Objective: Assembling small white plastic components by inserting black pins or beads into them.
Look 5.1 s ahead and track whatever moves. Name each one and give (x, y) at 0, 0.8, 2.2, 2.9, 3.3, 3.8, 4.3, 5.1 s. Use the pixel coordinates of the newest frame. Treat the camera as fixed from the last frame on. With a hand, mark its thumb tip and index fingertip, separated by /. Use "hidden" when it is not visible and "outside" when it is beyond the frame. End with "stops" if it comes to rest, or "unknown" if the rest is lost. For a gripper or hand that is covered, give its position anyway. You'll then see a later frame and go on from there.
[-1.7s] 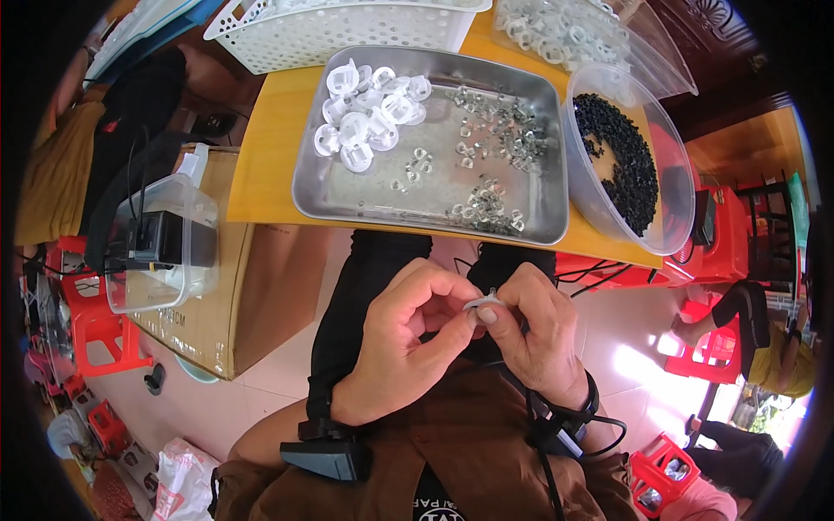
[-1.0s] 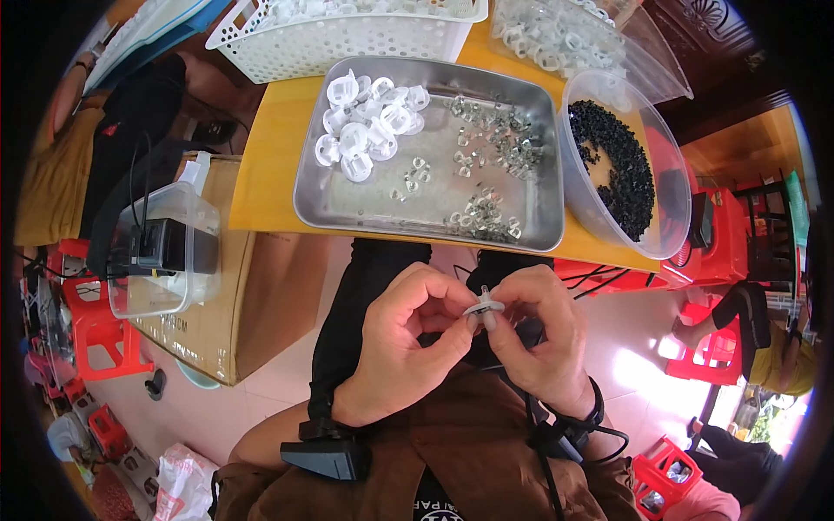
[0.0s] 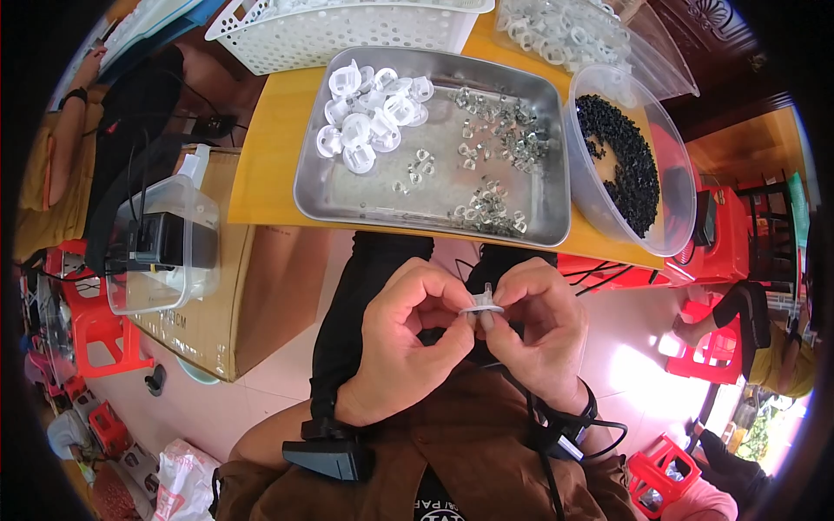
white round plastic cap: (483, 306) (489, 316) (490, 335) (494, 321) (502, 326) (498, 298) (475, 306) hidden
left hand: (472, 320)/(465, 303) (473, 332)/(473, 312) (481, 345)/(480, 324) (490, 331)/(493, 312) (488, 342)/(492, 326) (474, 311)/(477, 299) (468, 308)/(467, 298) (426, 278)/(426, 258)
right hand: (487, 321)/(501, 297) (484, 326)/(506, 307) (501, 345)/(510, 333) (502, 329)/(507, 308) (507, 333)/(520, 320) (495, 311)/(511, 300) (488, 313)/(486, 297) (442, 115)/(435, 93)

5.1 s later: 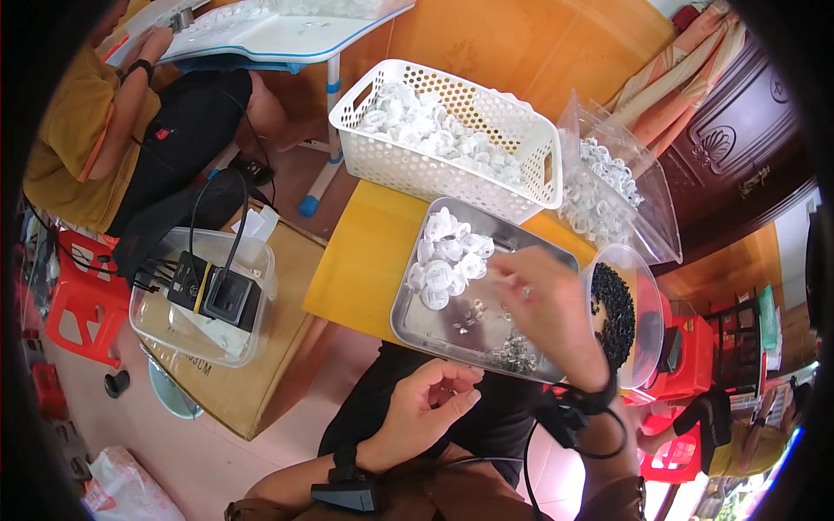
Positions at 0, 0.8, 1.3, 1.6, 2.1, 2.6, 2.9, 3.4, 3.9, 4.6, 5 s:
white round plastic cap: hidden (492, 395) (476, 390) (474, 392) (489, 408) (494, 427) (497, 436) (491, 430) (500, 431) stops
small metal clip: hidden hidden hidden hidden (515, 413) (515, 433) (513, 433) (508, 434) (504, 434) (504, 433) hidden
left hand: (472, 396)/(472, 381) (488, 412)/(494, 385) (466, 390)/(477, 370) (460, 391)/(474, 372) (475, 394)/(495, 394) (486, 398)/(505, 419) (494, 407)/(503, 428) (488, 398)/(495, 422) (495, 415)/(506, 425) (498, 430)/(510, 419) (502, 432)/(513, 421)
right hand: (509, 283)/(509, 267) (501, 405)/(500, 397) (491, 309)/(492, 301) (501, 315)/(504, 308) (517, 407)/(529, 398) (517, 429)/(531, 420) (507, 437)/(518, 428) (497, 428)/(505, 420) (506, 423)/(513, 418) (508, 430)/(516, 421) (504, 443)/(515, 429)

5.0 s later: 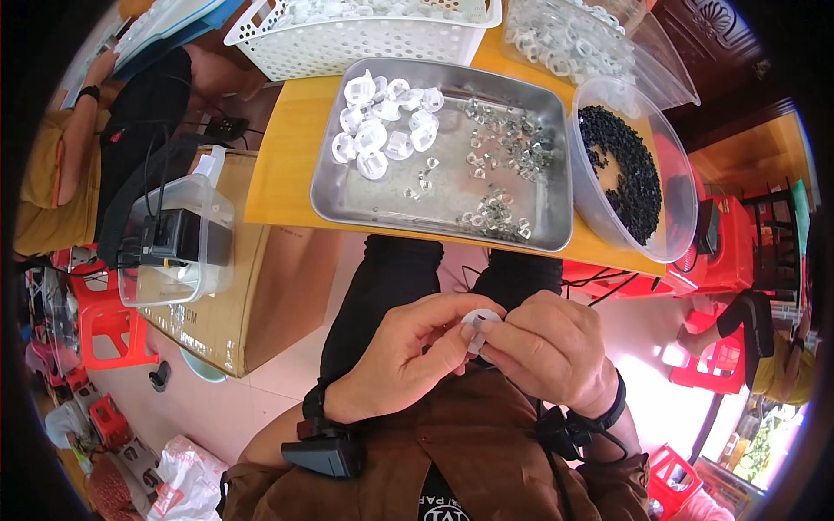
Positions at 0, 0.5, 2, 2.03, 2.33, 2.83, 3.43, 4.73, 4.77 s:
white round plastic cap: (480, 328) (471, 313) (477, 299) (478, 300) (487, 303) (486, 303) (473, 301) (479, 303) (480, 304)
left hand: (475, 327)/(495, 310) (465, 315)/(482, 287) (472, 317)/(479, 280) (473, 317)/(480, 280) (482, 321)/(489, 285) (475, 317)/(489, 286) (463, 297)/(481, 282) (468, 307)/(485, 282) (469, 308)/(485, 282)
right hand: (488, 343)/(490, 322) (504, 322)/(515, 285) (510, 314)/(513, 287) (513, 311)/(516, 282) (501, 305)/(511, 275) (489, 303)/(506, 284) (489, 328)/(492, 294) (510, 324)/(510, 298) (510, 324)/(511, 297)

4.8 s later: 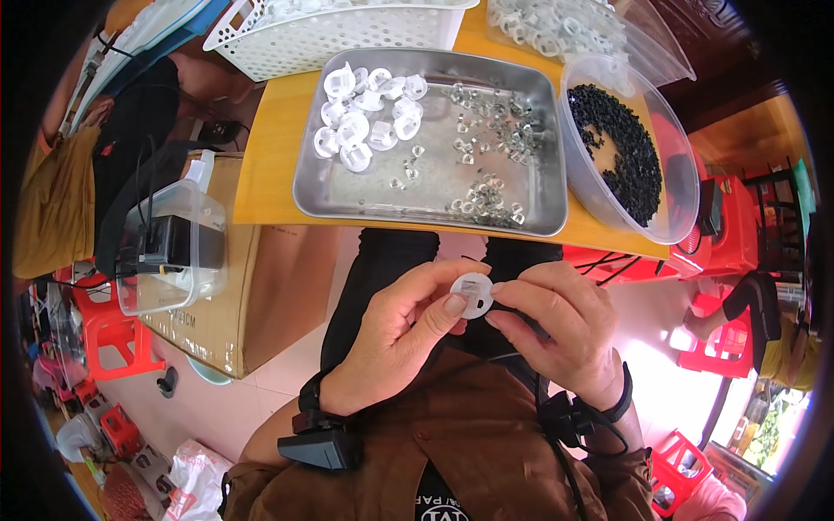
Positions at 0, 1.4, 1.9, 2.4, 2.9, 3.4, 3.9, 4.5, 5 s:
white round plastic cap: (472, 294) (448, 295) (452, 290) (469, 299) (474, 305) (481, 303) (474, 303) (438, 288) (433, 297)
left hand: (459, 299)/(477, 271) (448, 286)/(457, 278) (454, 293)/(470, 271) (470, 317)/(477, 282) (480, 328)/(482, 280) (484, 332)/(489, 282) (481, 327)/(489, 278) (449, 280)/(457, 270) (444, 294)/(454, 289)
right hand: (506, 315)/(503, 287) (501, 301)/(502, 283) (493, 304)/(491, 277) (495, 322)/(485, 288) (498, 323)/(489, 292) (503, 323)/(496, 295) (496, 322)/(492, 290) (568, 272)/(577, 240) (663, 179)/(665, 165)

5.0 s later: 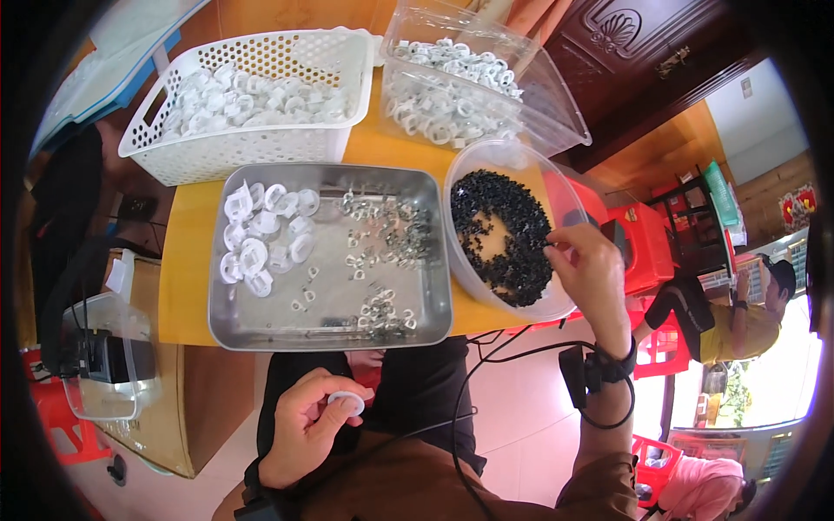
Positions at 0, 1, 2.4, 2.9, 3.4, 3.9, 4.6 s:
white round plastic cap: (345, 402) (353, 402) (359, 403) (363, 405) (353, 406) stops
small black pin: hidden (505, 239) (407, 400) (409, 392) (397, 397) stops
left hand: (354, 400)/(362, 393) (360, 399)/(371, 390) (363, 400)/(379, 393) (368, 395)/(378, 395) (384, 399)/(387, 395) (390, 404)/(389, 398) (380, 403)/(390, 401)
right hand: (553, 251)/(554, 238) (517, 242)/(509, 232) (412, 399)/(410, 389) (409, 399)/(415, 382) (403, 396)/(417, 392) (400, 400)/(407, 399) (396, 409)/(398, 392)

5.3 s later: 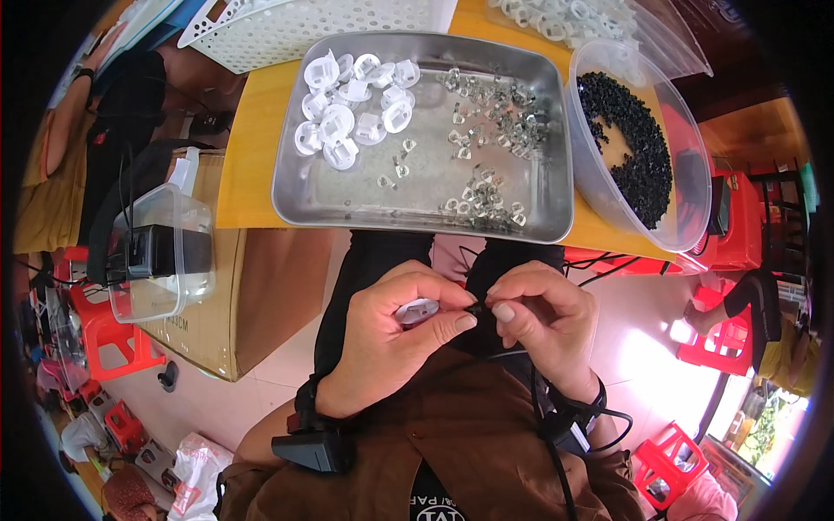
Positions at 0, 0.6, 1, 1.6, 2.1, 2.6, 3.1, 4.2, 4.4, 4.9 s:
white round plastic cap: (416, 311) (424, 307) (451, 315) (466, 320) (469, 320) (470, 318) (474, 302) (478, 305) stops
left hand: (469, 320)/(465, 303) (467, 324)/(468, 290) (461, 332)/(459, 281) (470, 343)/(472, 292) (472, 344)/(471, 304) (476, 343)/(471, 307) (474, 320)/(468, 285) (474, 319)/(465, 302) (470, 316)/(459, 297) (474, 316)/(473, 300)

